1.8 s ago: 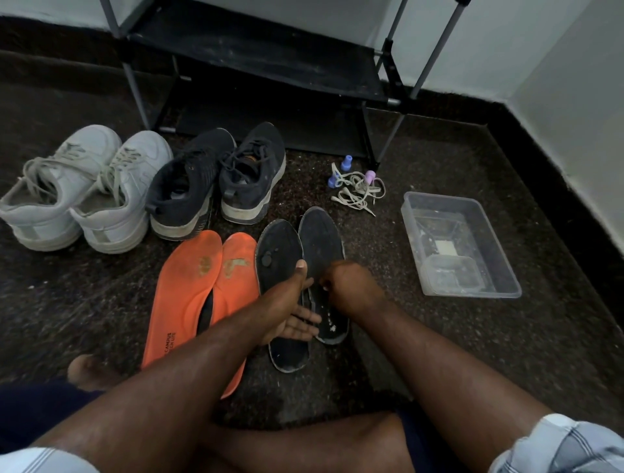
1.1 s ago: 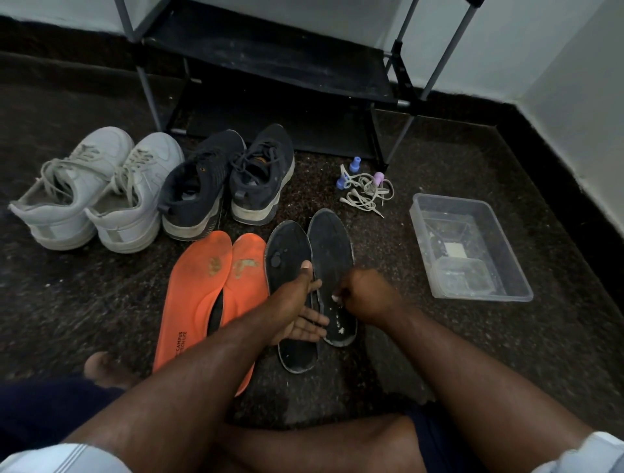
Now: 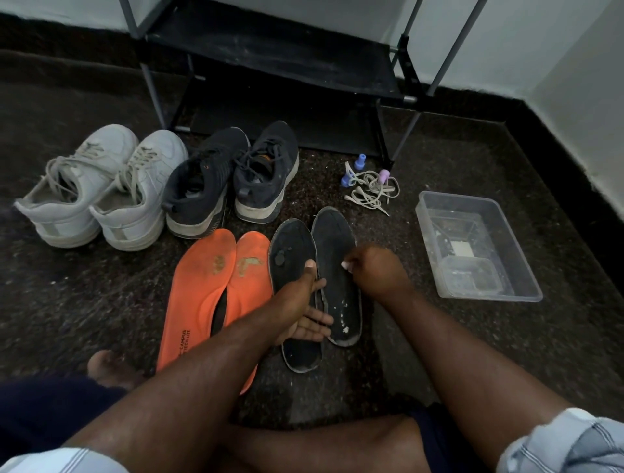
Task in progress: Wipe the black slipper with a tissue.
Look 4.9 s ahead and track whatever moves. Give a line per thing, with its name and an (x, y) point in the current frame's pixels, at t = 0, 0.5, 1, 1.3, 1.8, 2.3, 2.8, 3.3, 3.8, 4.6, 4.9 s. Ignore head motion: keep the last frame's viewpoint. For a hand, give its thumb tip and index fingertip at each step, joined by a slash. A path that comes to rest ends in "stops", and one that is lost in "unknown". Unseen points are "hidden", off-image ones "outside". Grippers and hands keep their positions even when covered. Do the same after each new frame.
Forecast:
crumpled white tissue: (345, 264) (336, 277) (345, 271) (346, 263) (334, 259) (344, 293) (338, 303) (334, 311) (339, 300) (348, 285) hidden
right hand: (348, 263)/(345, 259) (339, 272)/(332, 269) (348, 268)/(345, 266) (349, 259)/(350, 264) (335, 254)/(331, 253) (346, 291)/(343, 289) (338, 296)/(340, 296) (334, 305)/(335, 304) (342, 303)/(340, 299) (349, 281)/(346, 280) (348, 273)/(343, 275)

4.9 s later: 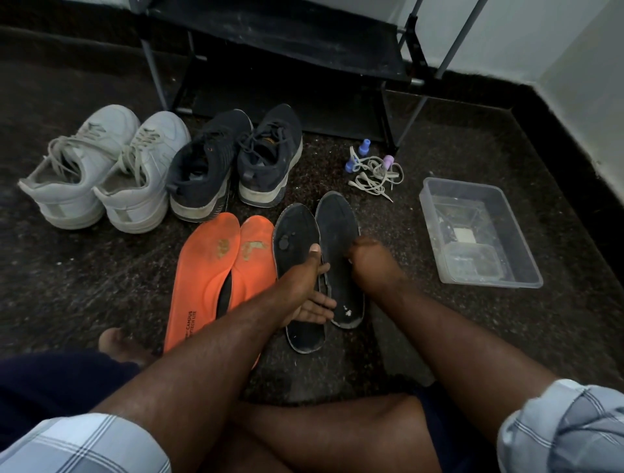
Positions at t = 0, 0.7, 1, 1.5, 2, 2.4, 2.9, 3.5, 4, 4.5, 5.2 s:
crumpled white tissue: hidden hidden hidden (347, 276) (345, 306) (343, 303) (347, 306) (349, 294) (343, 304) (336, 315) (337, 320)
right hand: (351, 258)/(347, 260) (331, 245)/(326, 244) (333, 241)/(329, 246) (350, 273)/(346, 269) (346, 307)/(346, 305) (342, 304)/(344, 302) (347, 300)/(348, 293) (348, 288)/(351, 281) (337, 313)/(345, 313) stops

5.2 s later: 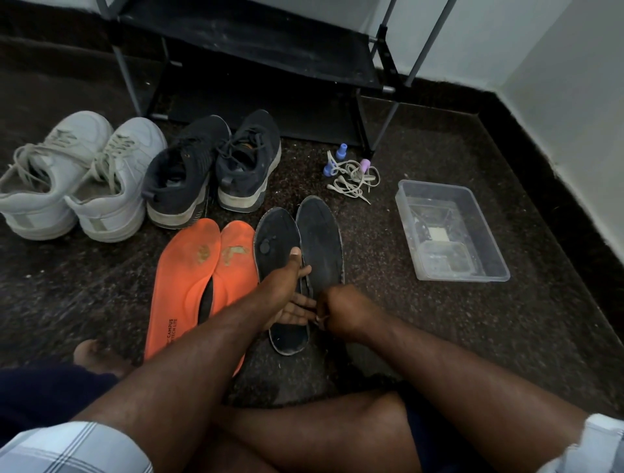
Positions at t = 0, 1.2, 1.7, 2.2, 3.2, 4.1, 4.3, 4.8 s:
crumpled white tissue: (320, 321) (330, 277) (325, 268) (324, 261) (304, 255) (305, 250) (307, 255) (313, 242)
left hand: (297, 248)/(309, 267) (298, 247)/(309, 268) (297, 246)/(308, 268) (297, 246)/(309, 268) (301, 249)/(307, 252) (304, 253)/(304, 246) (297, 253)/(296, 244) (299, 248)/(291, 247)
right hand: (318, 314)/(323, 311) (333, 275)/(336, 277) (331, 266)/(329, 265) (337, 267)/(335, 268) (319, 253)/(319, 234) (311, 250)/(313, 242) (313, 268)/(309, 244) (323, 239)/(318, 238)

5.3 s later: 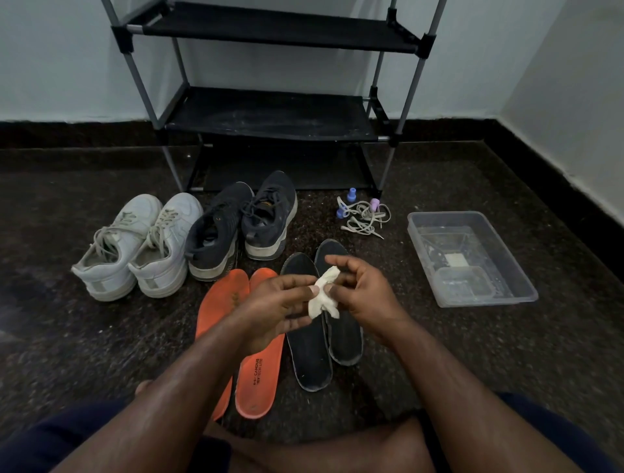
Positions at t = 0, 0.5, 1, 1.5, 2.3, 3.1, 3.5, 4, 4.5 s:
crumpled white tissue: (325, 295) (314, 291) (317, 293) (315, 296) (311, 292) (371, 268) (348, 298) (339, 314) (338, 339)
left hand: (318, 290)/(323, 281) (313, 291)/(309, 288) (310, 291)/(310, 292) (309, 302)/(312, 287) (315, 296)/(313, 290) (309, 288)/(315, 295) (330, 298)/(332, 305) (323, 300)/(331, 311) (320, 298)/(328, 308)
right hand: (325, 288)/(325, 260) (321, 289)/(324, 264) (334, 282)/(336, 266) (314, 295)/(320, 276) (317, 290)/(317, 283) (371, 273)/(366, 270) (346, 298)/(344, 288) (342, 314)/(345, 315) (345, 337)/(347, 336)

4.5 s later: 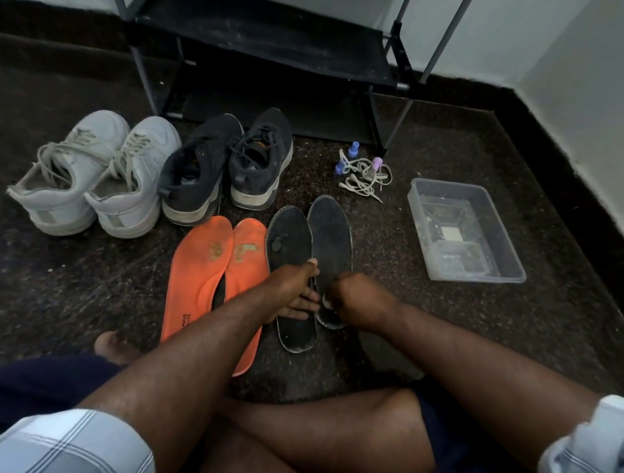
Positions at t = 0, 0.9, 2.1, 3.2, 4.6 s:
crumpled white tissue: (327, 302) (344, 291) (325, 226) (317, 215) (340, 233)
right hand: (334, 301)/(336, 301) (346, 288)/(345, 288) (328, 245)/(326, 222) (319, 235)/(313, 213) (341, 235)/(338, 224)

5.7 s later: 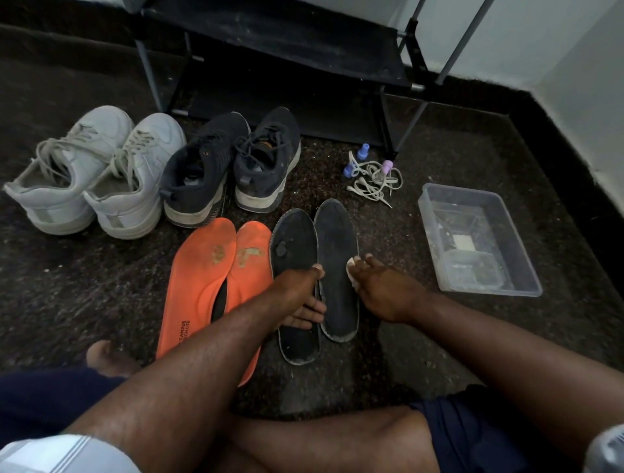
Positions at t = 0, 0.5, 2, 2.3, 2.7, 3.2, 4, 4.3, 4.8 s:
crumpled white tissue: (351, 270) (353, 300) (327, 325) (347, 315) (339, 325) (342, 272) hidden hidden hidden
right hand: (357, 281)/(351, 258) (360, 311)/(353, 298) (335, 325)/(328, 321) (355, 316)/(342, 309) (348, 322)/(334, 315) (345, 271)/(336, 266) (324, 252)/(326, 255) (330, 266)/(329, 268) (331, 254)/(316, 247)

